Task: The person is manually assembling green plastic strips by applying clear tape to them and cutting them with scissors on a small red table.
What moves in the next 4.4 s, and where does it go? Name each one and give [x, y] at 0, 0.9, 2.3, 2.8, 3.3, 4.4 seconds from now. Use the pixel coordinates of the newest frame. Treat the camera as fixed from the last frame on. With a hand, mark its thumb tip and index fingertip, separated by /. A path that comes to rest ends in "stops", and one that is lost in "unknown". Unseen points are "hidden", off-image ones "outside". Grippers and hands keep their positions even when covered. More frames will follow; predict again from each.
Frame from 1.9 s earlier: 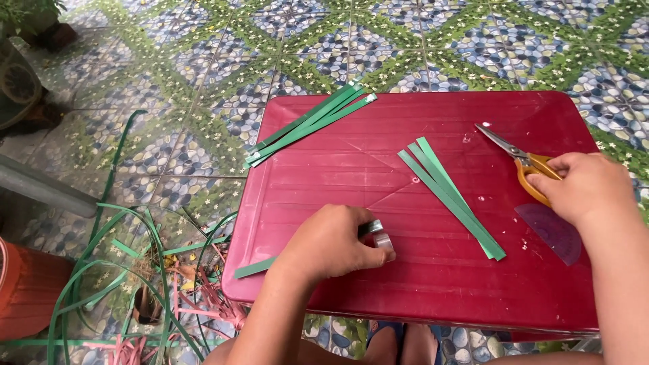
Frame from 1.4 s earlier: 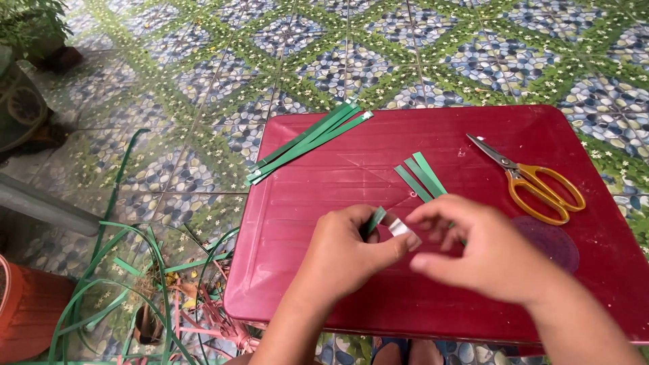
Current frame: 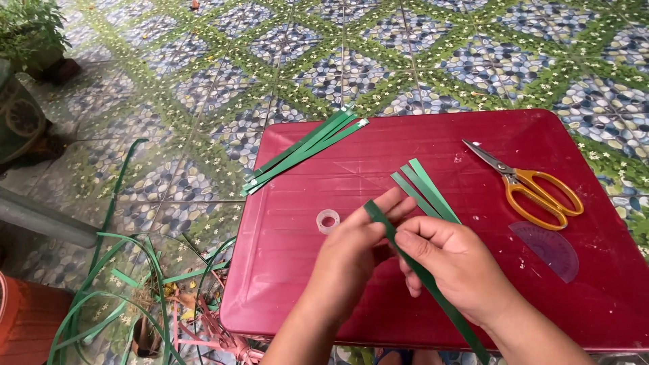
green plastic strip: [425, 277] [423, 303] [427, 279] [426, 283] [427, 291] [382, 301]
left hand: [380, 229]/[397, 193] [375, 211]/[387, 228] [377, 213]/[365, 235] [370, 206]/[368, 226] [368, 210]/[368, 243] [373, 232]/[388, 207]
right hand: [398, 234]/[398, 255] [386, 250]/[396, 271] [395, 243]/[401, 261] [394, 244]/[396, 260] [390, 246]/[392, 262] [524, 264]/[546, 240]

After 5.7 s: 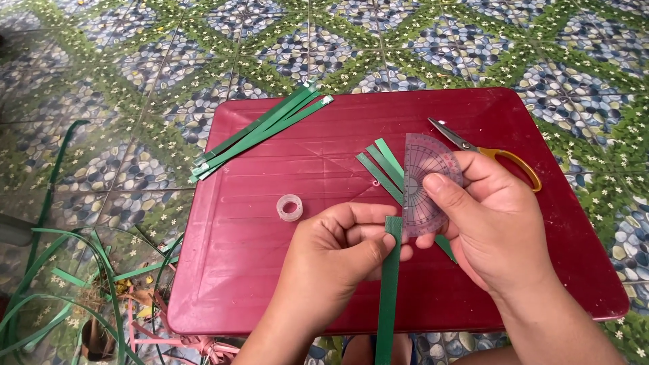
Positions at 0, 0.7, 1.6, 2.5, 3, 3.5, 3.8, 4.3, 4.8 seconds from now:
green plastic strip: [388, 296] [389, 294] [390, 293] [389, 293] [389, 293] [389, 293] [388, 293] [384, 293] [331, 284]
translucent purple protractor: [430, 187] [427, 187] [426, 188] [427, 188] [427, 187] [425, 188] [426, 188] [429, 187] [489, 213]
left hand: [391, 238]/[396, 218] [390, 234]/[392, 210] [388, 232]/[389, 211] [389, 234]/[392, 210] [389, 234]/[392, 210] [387, 234]/[390, 210] [387, 233]/[391, 211] [384, 231]/[388, 213] [337, 213]/[331, 199]
right hand: [430, 178]/[427, 171] [428, 181]/[423, 173] [426, 182]/[423, 172] [426, 183]/[424, 176] [426, 183]/[424, 175] [425, 183]/[424, 176] [424, 184]/[422, 172] [429, 182]/[423, 173] [490, 202]/[509, 187]

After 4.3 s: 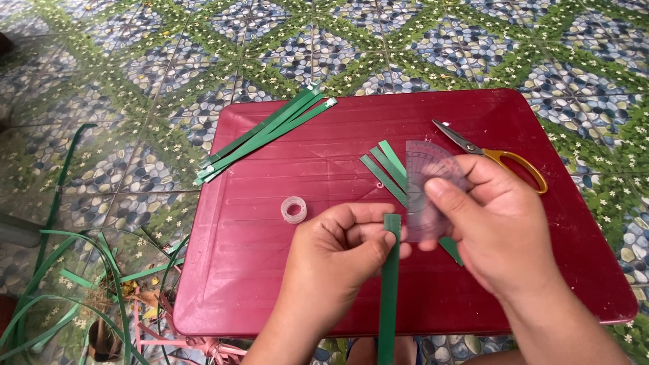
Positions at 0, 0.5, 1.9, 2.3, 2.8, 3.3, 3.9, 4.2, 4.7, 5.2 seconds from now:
roll of clear tape: [294, 210] [294, 210] [294, 210] [294, 210] [294, 210] [294, 210] [357, 225] [374, 232] [379, 224] [385, 231]
green plastic strip: [388, 295] [335, 287] [319, 239] [315, 231] [367, 266] [445, 230] [419, 231] [414, 236] [423, 234] [425, 232]
translucent purple protractor: [433, 190] [494, 215] [494, 223] stops
left hand: [388, 233]/[391, 215] [341, 215]/[335, 202] [319, 208]/[317, 187] [320, 208]/[317, 190] [353, 204]/[342, 189] [306, 219]/[283, 199] [357, 239]/[344, 210] [369, 247]/[368, 214] [383, 244]/[365, 201] [363, 229]/[364, 217]
right hand: [433, 184]/[427, 175] [495, 205]/[514, 189] [372, 197]/[355, 194] [437, 237]/[412, 233] [420, 237]/[406, 221] [428, 205]/[407, 209] [388, 225]/[372, 203] [395, 225]/[365, 212] [386, 219]/[366, 202] [385, 224]/[363, 209]

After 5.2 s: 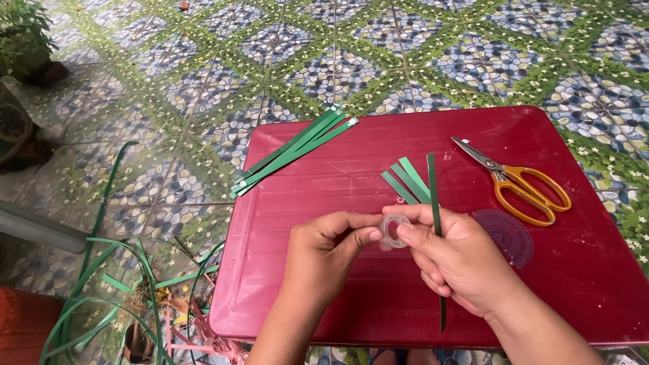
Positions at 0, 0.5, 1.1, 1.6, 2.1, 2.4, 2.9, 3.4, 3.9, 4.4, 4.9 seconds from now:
roll of clear tape: [396, 230] [398, 224] [355, 228] hidden hidden hidden hidden hidden [358, 242] [390, 222] [393, 221]
green plastic strip: [438, 238] [441, 236] [426, 249] [413, 236] [403, 265] [401, 278] [405, 259] [382, 238] [358, 216] [327, 216] [342, 209]
left hand: [379, 234]/[381, 222] [390, 238]/[385, 222] [348, 214]/[360, 211] [377, 236]/[369, 248] [361, 213]/[364, 210] [352, 209]/[354, 215] [334, 202]/[341, 218] [339, 205]/[342, 221] [340, 200]/[369, 202] [305, 199]/[329, 205] [390, 232]/[386, 221]
right hand: [400, 230]/[380, 216] [404, 221]/[389, 209] [417, 225]/[390, 229] [414, 218]/[403, 214] [395, 251]/[383, 258] [386, 266]/[391, 284] [396, 258]/[397, 273] [408, 254]/[404, 264] [440, 200]/[397, 225] [396, 236]/[395, 227] [399, 235]/[392, 217]

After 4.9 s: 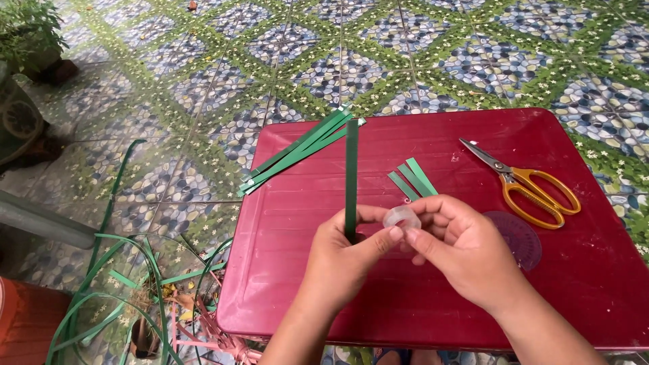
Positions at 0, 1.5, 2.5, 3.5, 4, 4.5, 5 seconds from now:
roll of clear tape: [402, 221] [401, 246] [396, 245] [398, 245] [398, 222] [404, 221] [401, 227]
green plastic strip: [351, 208] [365, 217] [364, 218] [362, 217] [344, 208] [345, 211] [361, 210]
left hand: [399, 231]/[395, 221] [400, 242]/[403, 227] [396, 238]/[400, 229] [397, 238]/[400, 225] [390, 224]/[387, 201] [390, 229]/[384, 230] [384, 234]/[375, 243]
right hand: [408, 235]/[400, 217] [395, 274]/[409, 240] [392, 267]/[420, 268] [394, 271]/[405, 237] [397, 239]/[404, 229] [408, 229]/[408, 221] [403, 235]/[405, 223]

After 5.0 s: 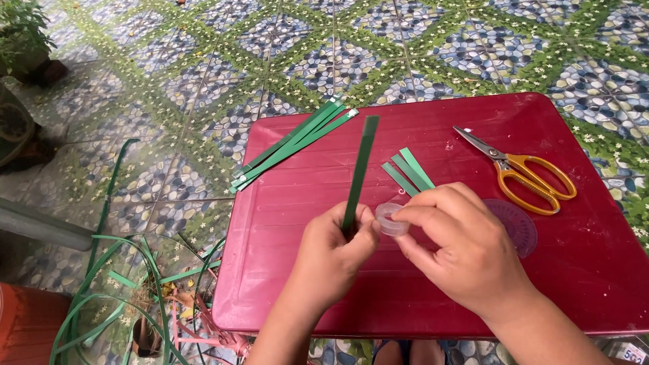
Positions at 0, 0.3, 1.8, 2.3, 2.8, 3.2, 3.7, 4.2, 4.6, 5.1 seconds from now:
roll of clear tape: [392, 219] [404, 219] [402, 224] [402, 222] [411, 220] [424, 203] [412, 208] [414, 216] stops
green plastic strip: [353, 203] [337, 202] [332, 204] [356, 192] [407, 190] [426, 185] [402, 192] [340, 271] [374, 280] [381, 282]
left hand: [377, 227]/[367, 237] [376, 221]/[373, 231] [365, 220]/[364, 228] [351, 207]/[366, 202] [379, 235]/[388, 208] [367, 206]/[367, 208] [321, 192]/[309, 181] [288, 181]/[297, 182] [376, 214]/[384, 187] [392, 216]/[391, 199]
right hand: [395, 227]/[396, 216] [397, 226]/[402, 215] [400, 227]/[400, 214] [394, 230]/[405, 226] [409, 228]/[415, 220] [417, 213]/[426, 201] [405, 216]/[413, 212] [407, 223]/[414, 207] [406, 220]/[416, 205] [413, 216]/[418, 203]

